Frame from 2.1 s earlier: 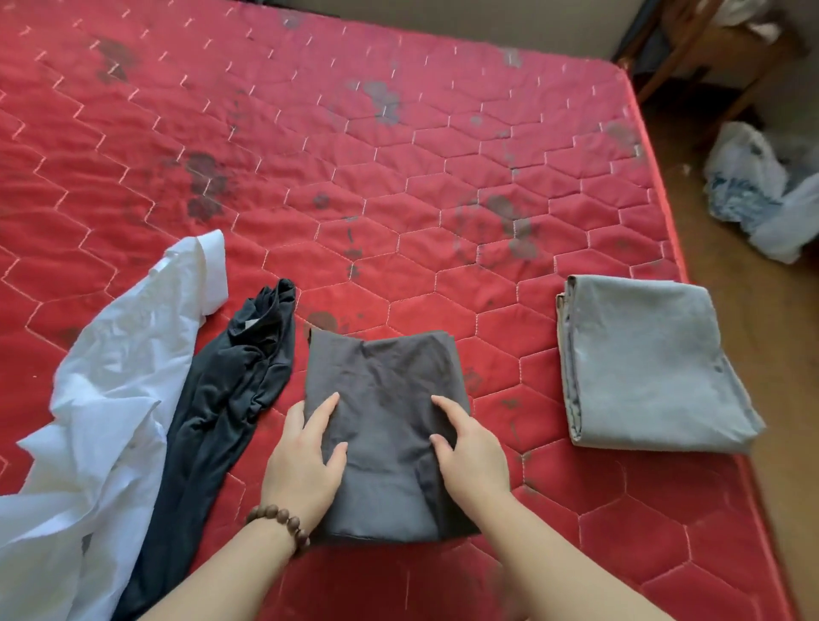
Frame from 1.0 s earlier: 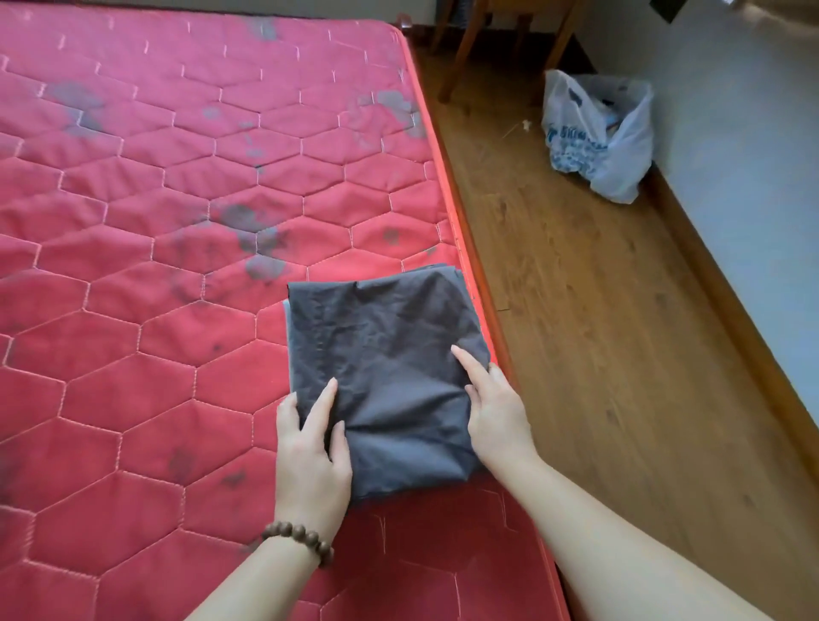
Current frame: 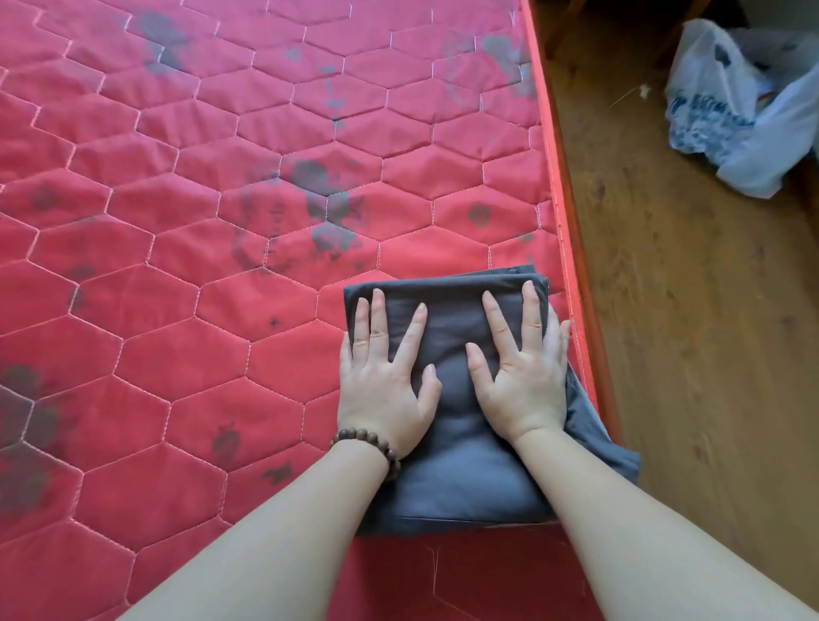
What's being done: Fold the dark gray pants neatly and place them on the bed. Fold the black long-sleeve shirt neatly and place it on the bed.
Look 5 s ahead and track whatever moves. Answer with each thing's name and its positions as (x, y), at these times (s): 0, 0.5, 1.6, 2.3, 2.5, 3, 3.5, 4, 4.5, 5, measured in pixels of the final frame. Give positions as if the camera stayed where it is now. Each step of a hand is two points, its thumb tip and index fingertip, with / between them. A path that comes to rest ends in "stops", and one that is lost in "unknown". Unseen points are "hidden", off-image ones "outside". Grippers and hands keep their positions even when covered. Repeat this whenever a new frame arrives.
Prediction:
left hand: (427, 367)/(418, 307) (425, 433)/(421, 369) (235, 524)/(210, 415) outside outside outside outside outside unknown
right hand: (472, 345)/(486, 297) (489, 369)/(504, 311) (455, 468)/(487, 381) outside outside outside outside outside unknown

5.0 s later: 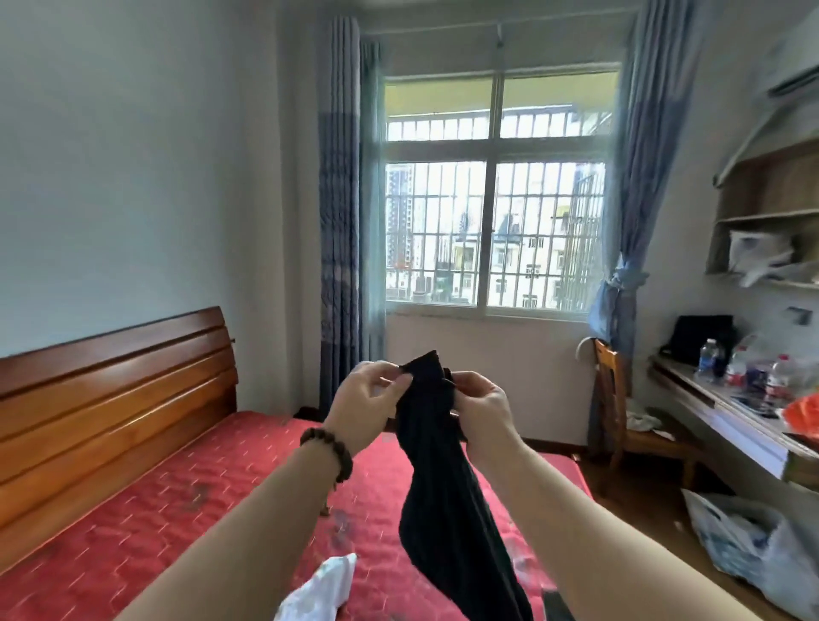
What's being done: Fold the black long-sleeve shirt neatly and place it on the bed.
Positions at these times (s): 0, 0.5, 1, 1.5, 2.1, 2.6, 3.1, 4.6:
black long-sleeve shirt: (450, 512) (419, 466) (360, 445) (367, 457) (386, 461) (370, 476) (366, 487) (380, 559)
left hand: (408, 375)/(409, 377) (418, 341)/(426, 342) (377, 309)/(388, 308) (372, 302)/(375, 308) (299, 355)/(305, 346) (260, 336)/(260, 350) (277, 335)/(262, 349) (287, 404)/(278, 407)
right hand: (433, 386)/(435, 382) (452, 360)/(447, 345) (383, 338)/(388, 311) (363, 352)/(388, 316) (434, 305)/(423, 317) (492, 317)/(484, 321) (508, 312)/(508, 324) (514, 374)/(515, 382)

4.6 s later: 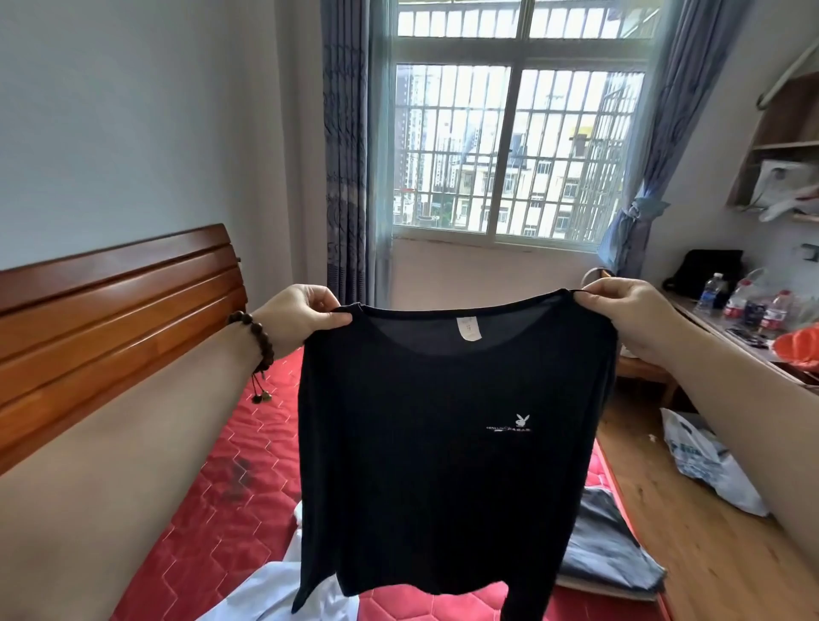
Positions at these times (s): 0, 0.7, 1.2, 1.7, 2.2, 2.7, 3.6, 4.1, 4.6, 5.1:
black long-sleeve shirt: (448, 448) (452, 457) (442, 468) (437, 461) (466, 447) (447, 433) (485, 424) (460, 422) (433, 431) (430, 477)
left hand: (352, 316)/(343, 319) (352, 312)/(356, 324) (422, 325)/(424, 333) (455, 317)/(464, 326) (480, 319)/(487, 311) (459, 299)/(458, 290) (460, 338)/(457, 351) (436, 309)/(429, 323) (395, 344)/(396, 341) (415, 416)/(414, 410)
right hand: (570, 294)/(573, 301) (574, 302)/(569, 305) (494, 332)/(492, 341) (466, 320)/(468, 327) (460, 292)/(488, 290) (473, 294)/(479, 298) (498, 259)/(490, 260) (515, 251)/(526, 260) (469, 275)/(488, 277) (440, 291)/(452, 287)

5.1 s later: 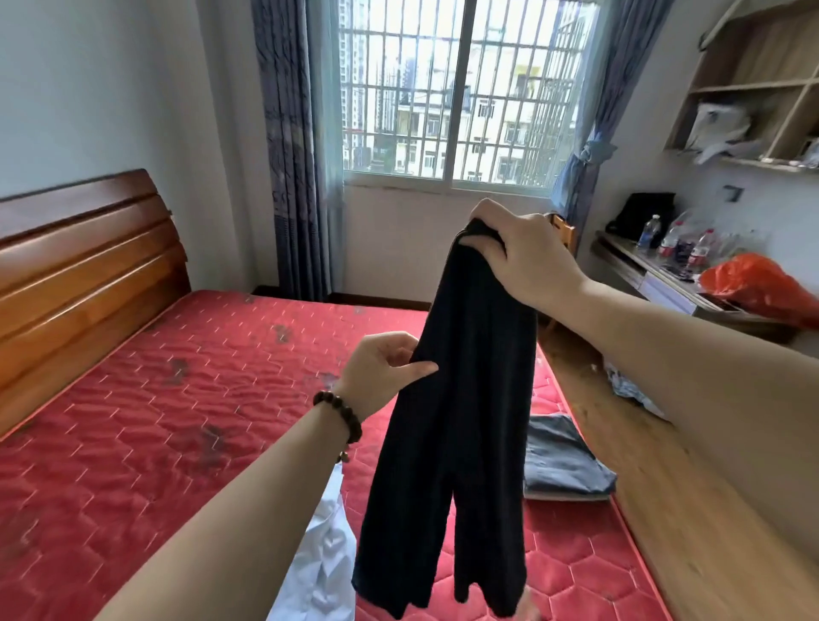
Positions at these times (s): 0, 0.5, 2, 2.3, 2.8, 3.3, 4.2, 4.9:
black long-sleeve shirt: (461, 423) (478, 420) outside outside (442, 541) (431, 547) (423, 528) (423, 551)
left hand: (433, 366)/(433, 360) (459, 433)/(461, 420) outside (332, 614)/outside (345, 497)/(344, 515) (356, 449)/(353, 460) (377, 427)/(370, 436) (403, 449)/(397, 435)
right hand: (463, 231)/(472, 227) (495, 237)/(504, 231) (652, 431)/(676, 422) (604, 437)/(626, 437) (471, 410)/(490, 418) (438, 404)/(446, 409) (424, 429)/(437, 429) (405, 449)/(402, 437)

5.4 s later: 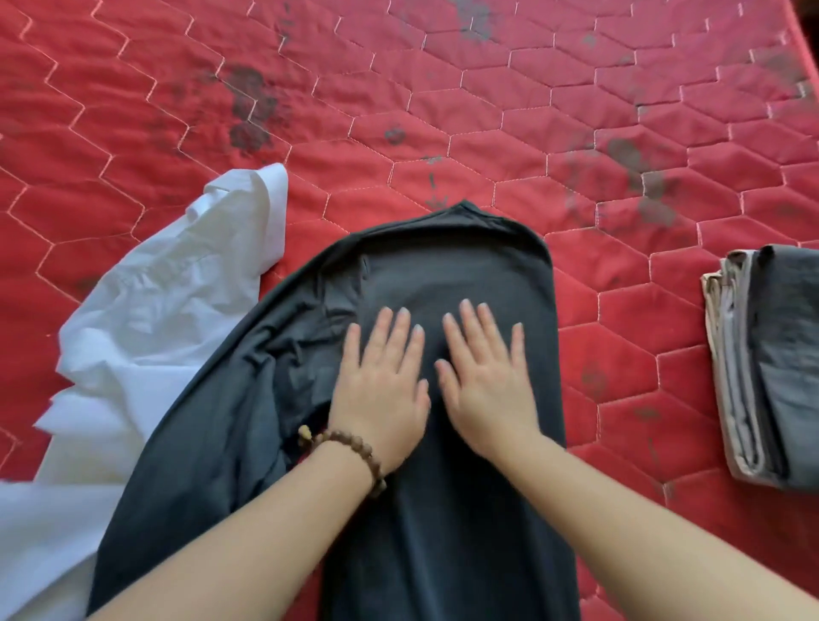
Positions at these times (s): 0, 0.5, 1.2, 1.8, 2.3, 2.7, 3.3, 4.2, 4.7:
black long-sleeve shirt: (442, 461) (442, 461) (435, 467) (428, 533) (428, 533) (428, 533) (396, 577) outside (422, 514)
left hand: (422, 378)/(411, 327) (392, 578)/(376, 499) outside outside outside outside outside unknown
right hand: (444, 361)/(453, 321) (445, 582)/(468, 512) outside outside outside outside outside unknown

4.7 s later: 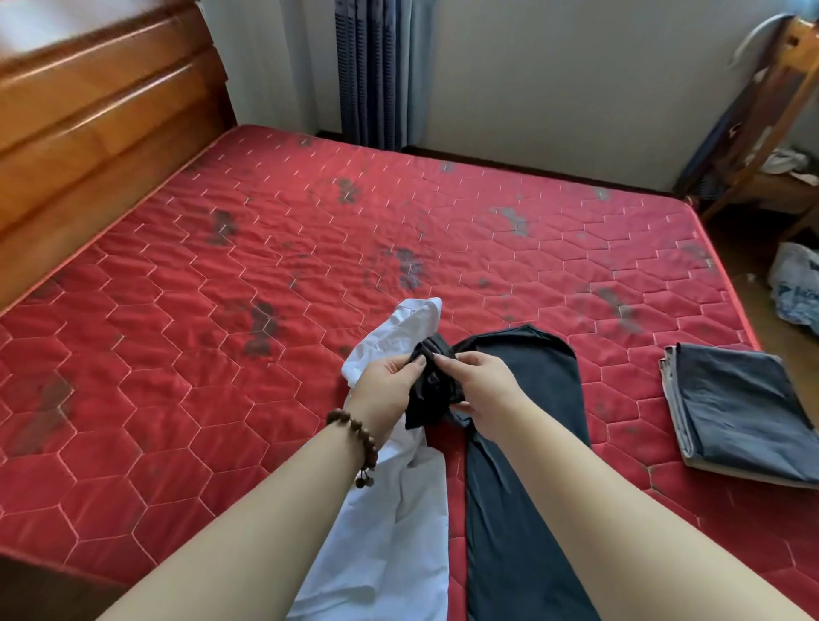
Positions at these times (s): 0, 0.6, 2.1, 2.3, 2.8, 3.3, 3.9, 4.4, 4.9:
black long-sleeve shirt: (544, 397) (531, 424) (510, 382) (504, 378) (478, 388) (470, 398) (483, 392) (483, 393) (457, 388)
left hand: (422, 359)/(441, 366) (366, 322)/(385, 325) (336, 344)/(345, 344) (313, 300)/(326, 304) (260, 275)/(256, 298) (231, 322)/(228, 338) (226, 381)/(225, 392) (224, 402)/(224, 415) (185, 418)/(193, 433)
right hand: (432, 356)/(433, 366) (369, 378)/(381, 378) (333, 337)/(330, 328) (348, 329)/(360, 335) (380, 328)/(391, 336) (393, 350)/(409, 349) (333, 396)/(336, 376) (397, 382)/(409, 361) (304, 417)/(306, 392)

